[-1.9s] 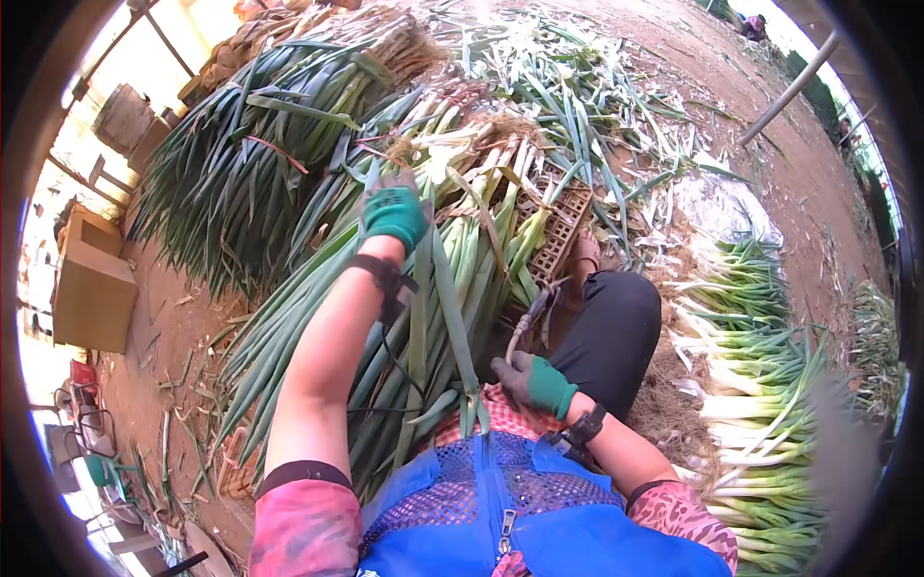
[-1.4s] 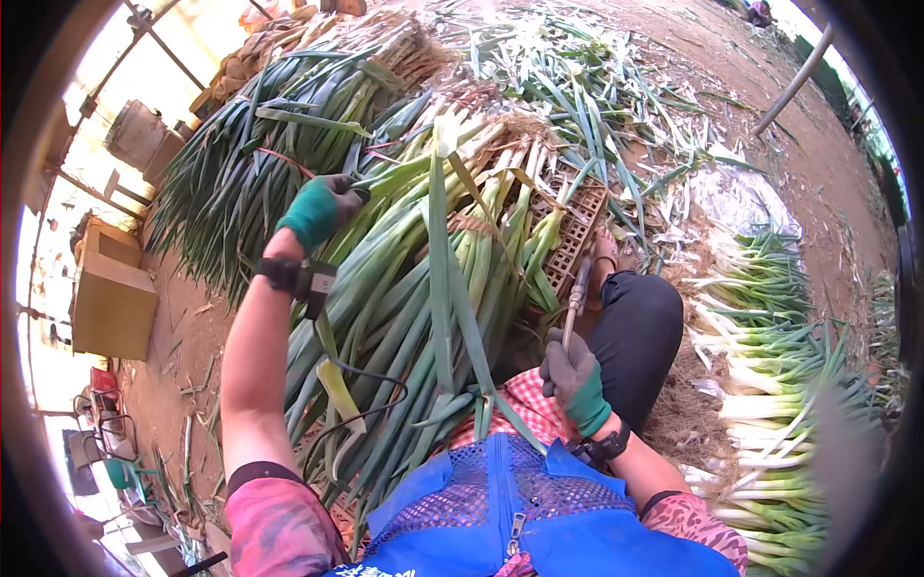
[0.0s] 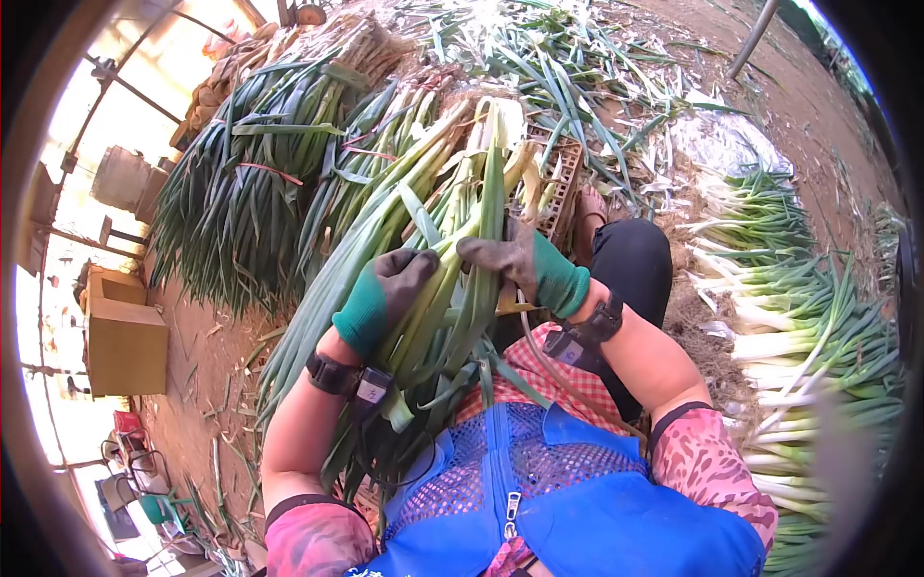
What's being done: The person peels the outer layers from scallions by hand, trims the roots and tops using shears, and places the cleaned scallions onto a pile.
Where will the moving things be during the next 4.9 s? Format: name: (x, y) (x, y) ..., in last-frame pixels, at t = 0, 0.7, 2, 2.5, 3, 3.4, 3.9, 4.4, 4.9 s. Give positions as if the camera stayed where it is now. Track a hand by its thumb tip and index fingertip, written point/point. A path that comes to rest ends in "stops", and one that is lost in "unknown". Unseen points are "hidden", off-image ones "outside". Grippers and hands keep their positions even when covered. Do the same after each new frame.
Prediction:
handful of loose scallion leaves: (476, 238) (464, 16) hidden hidden hidden hidden hidden hidden hidden
long scallion: hidden hidden hidden hidden (487, 217) (517, 221) (510, 240) (512, 240) (507, 254)
left hand: (431, 258)/(438, 265) (318, 301)/(316, 261) (425, 233)/(408, 218) (503, 235)/(494, 216) (488, 254)/(474, 252) (512, 248)/(504, 243) (504, 255)/(490, 265) (503, 254)/(493, 264) (498, 246)/(486, 256)
right hand: (475, 259)/(469, 247) outside (525, 284)/(528, 282) (521, 297)/(530, 293) (524, 296)/(536, 286) (520, 288)/(528, 280) (545, 353)/(557, 336) (539, 308)/(555, 300) (535, 314)/(555, 300)

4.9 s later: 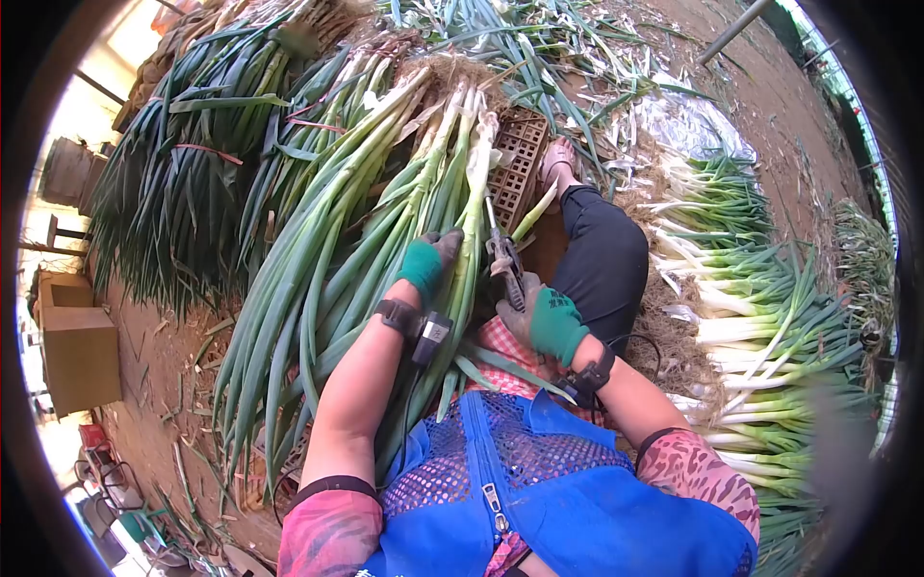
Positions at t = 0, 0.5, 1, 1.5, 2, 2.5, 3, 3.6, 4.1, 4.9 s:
metal air-gun peeling tool with hose: (505, 263) (508, 304) (497, 198) (510, 215) (500, 181) (521, 231) (509, 247) (510, 260) (518, 272) (505, 172)
long scallion: (471, 238) (467, 243) (476, 234) (480, 230) (482, 234) (496, 243) (492, 235) (503, 256) (516, 238) (516, 238)
slender scallion: hidden hidden hidden hidden hidden hidden hidden (487, 176) (485, 202) (485, 199)
left hand: (462, 231)/(446, 239) (452, 226)/(443, 241) (456, 234)/(447, 248) (463, 241)/(454, 259) (463, 245)/(456, 261) (478, 268)/(470, 265) (456, 234)/(445, 223) (478, 257)/(463, 241) (472, 269)/(465, 255) (471, 266)/(458, 254)
right hand: (504, 306)/(524, 289) (515, 356)/(535, 334) (496, 224)/(519, 217) (509, 244)/(530, 231) (500, 212)/(518, 203) (519, 257)/(541, 247) (501, 275)/(521, 265) (505, 294)/(520, 271) (518, 317)/(540, 303) (503, 198)/(524, 191)

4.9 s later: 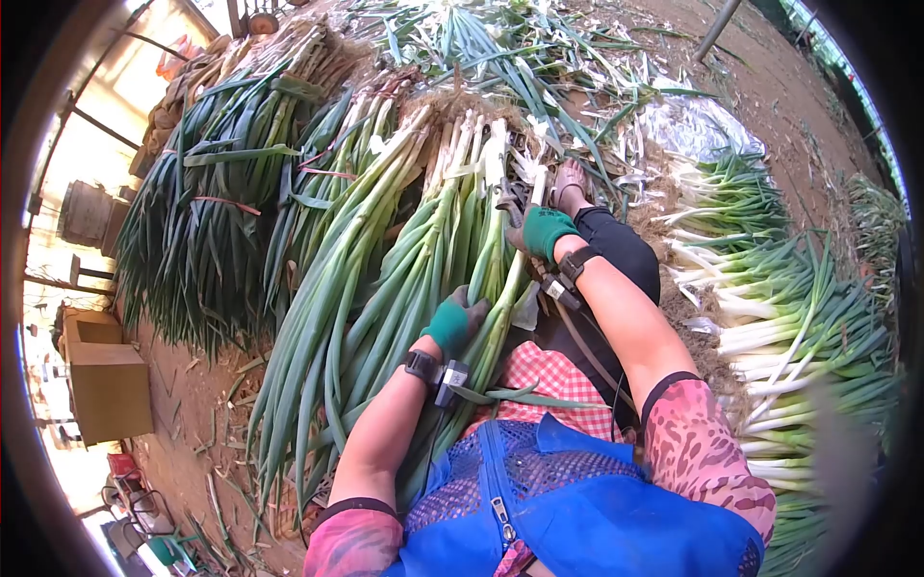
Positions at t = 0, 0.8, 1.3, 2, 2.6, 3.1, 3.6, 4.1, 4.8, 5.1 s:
metal air-gun peeling tool with hose: (511, 206) (501, 224) (521, 235) (492, 232) (486, 277) (497, 289) (489, 223) (497, 263) (517, 258) (524, 282)
slender scallion: (491, 238) (492, 248) (509, 216) (509, 216) (509, 216) (509, 216) (509, 216) (509, 216) hidden hidden
thick scallion: hidden hidden (442, 197) (442, 197) (441, 212) (462, 233) (469, 243) (468, 248) (486, 255) (489, 262)
left hand: (486, 302)/(474, 290) (484, 282)/(464, 270) (469, 279)/(444, 262) (487, 294)/(481, 282) (434, 264)/(408, 247) (463, 281)/(461, 279) (479, 285)/(474, 288) (475, 284)/(466, 268) (492, 295)/(482, 278) (497, 300)/(493, 291)
right hand: (512, 233)/(533, 223) (507, 253)/(524, 241) (518, 260)/(543, 247) (498, 261)/(516, 248) (487, 314)/(512, 297) (500, 335)/(525, 317) (489, 252)/(508, 250) (501, 305)/(523, 290) (517, 293)/(540, 280) (524, 324)/(547, 307)

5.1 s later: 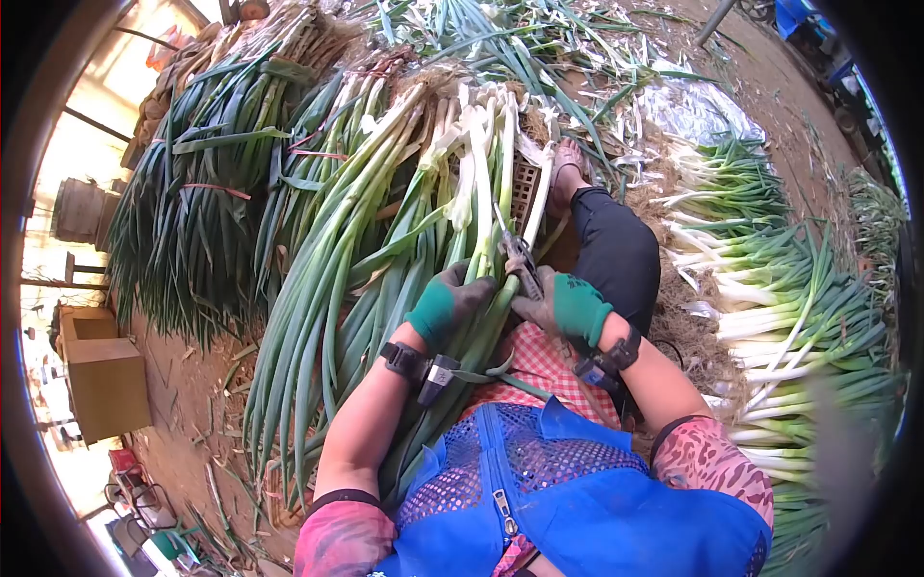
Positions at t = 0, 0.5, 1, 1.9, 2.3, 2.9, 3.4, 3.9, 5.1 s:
metal air-gun peeling tool with hose: (520, 263) (488, 181) (504, 202) (504, 254) (492, 270) (486, 271) (465, 177) (458, 169) (489, 279)
leafy scallion: hidden hidden (414, 213) (431, 226) (445, 221) (442, 227) (436, 227) (434, 227) (452, 230)
left hand: (492, 281)/(489, 272) (493, 288)/(484, 275) (419, 231)/(405, 222) (435, 258)/(432, 254) (437, 249)/(434, 253) (428, 247)/(422, 258) (432, 255)/(431, 266) (436, 256)/(433, 266) (424, 261)/(408, 254)
right hand: (520, 306)/(544, 289) (497, 208)/(512, 204) (508, 232)/(523, 211) (503, 299)/(525, 289) (496, 314)/(520, 300) (495, 316)/(521, 294) (471, 209)/(489, 211) (465, 193)/(477, 190) (491, 330)/(515, 309)

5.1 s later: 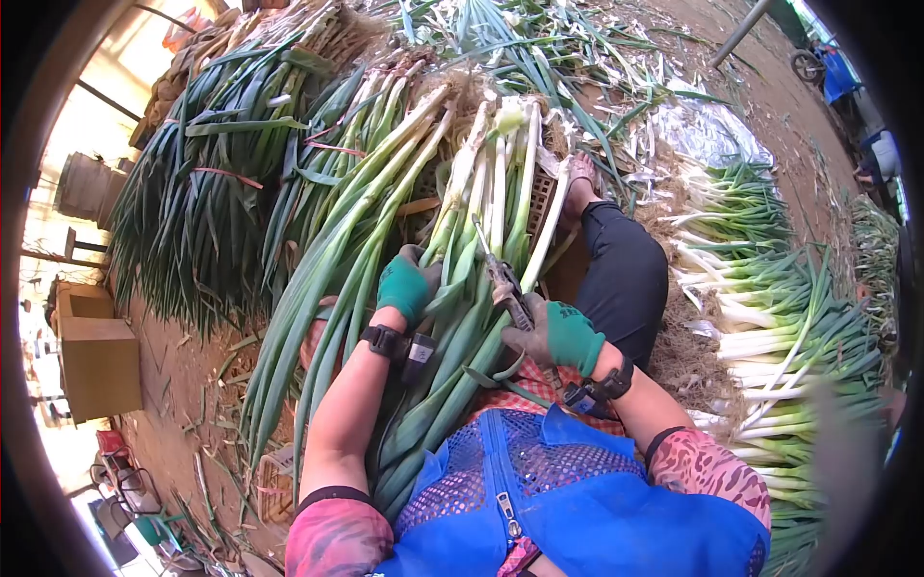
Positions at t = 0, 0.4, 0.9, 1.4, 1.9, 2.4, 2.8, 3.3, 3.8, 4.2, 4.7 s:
metal air-gun peeling tool with hose: (505, 287) (493, 294) (497, 212) (486, 263) (474, 171) (475, 169) (467, 212) (508, 258) (508, 292) (490, 266) (486, 208)
thick scallion: (445, 224) (445, 227) (451, 231) (444, 235) (444, 238) (446, 236) (440, 242) (441, 225) hidden hidden hidden
slender scallion: hidden hidden hidden hidden (395, 204) (395, 204) (395, 204) (408, 218) (457, 236) (456, 238) (460, 244)
left hand: (439, 265)/(423, 257) (438, 269)/(420, 260) (444, 272)/(429, 269) (442, 272)/(433, 277) (440, 273)/(430, 278) (445, 272)/(427, 276) (439, 273)/(420, 277) (405, 246)/(395, 243) (465, 267)/(449, 266) (463, 272)/(447, 260) (469, 281)/(448, 271)
right hand: (506, 338)/(528, 318) (500, 345)/(524, 330) (494, 243)/(514, 241) (488, 307)/(515, 290) (471, 195)/(489, 192) (478, 194)/(490, 189) (470, 241)/(486, 233) (506, 293)/(531, 278) (510, 343)/(529, 331) (490, 306)/(517, 294) (479, 245)/(502, 241)

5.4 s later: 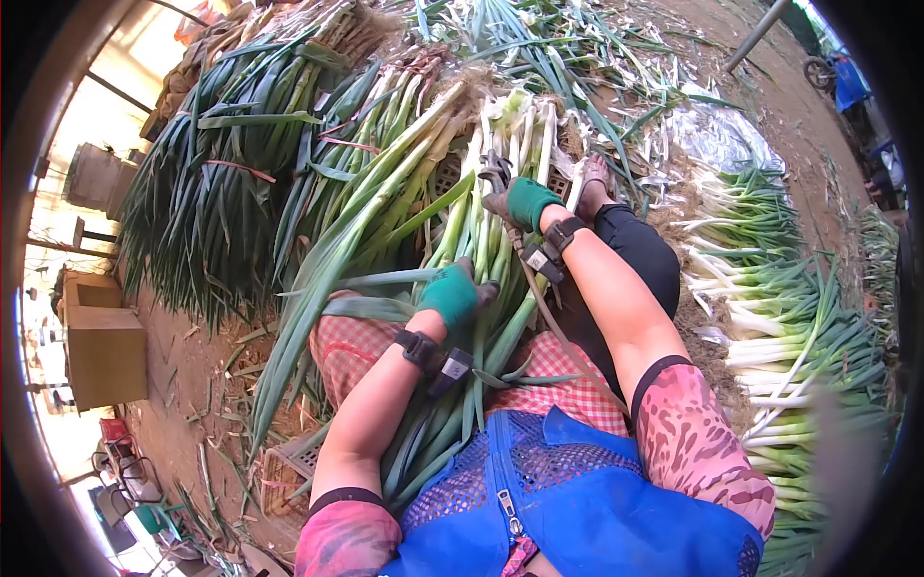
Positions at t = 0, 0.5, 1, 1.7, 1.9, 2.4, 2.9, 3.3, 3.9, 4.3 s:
metal air-gun peeling tool with hose: (497, 179) (491, 156) (523, 238) (523, 262) (520, 280) (520, 287) (507, 178) (500, 171) (508, 235) (529, 286)
long scallion: (390, 176) (390, 176) (387, 190) (450, 218) (452, 219) (480, 234) (486, 245) (488, 243) (471, 243) (480, 240)
left hand: (495, 286)/(466, 277) (495, 290)/(469, 279) (381, 230)/(359, 215) (440, 268)/(422, 270) (457, 250)/(422, 255) (465, 279)/(486, 266) (476, 290)/(494, 287) (481, 289)/(498, 282) (449, 261)/(441, 262) (490, 266)/(459, 278)
right hand: (490, 207)/(505, 203) (492, 183)/(509, 186) (528, 276)/(550, 261) (523, 301)/(539, 299) (523, 326)/(541, 316) (521, 332)/(540, 327) (511, 210)/(495, 200) (495, 201)/(505, 206) (510, 269)/(532, 263) (530, 331)/(546, 317)

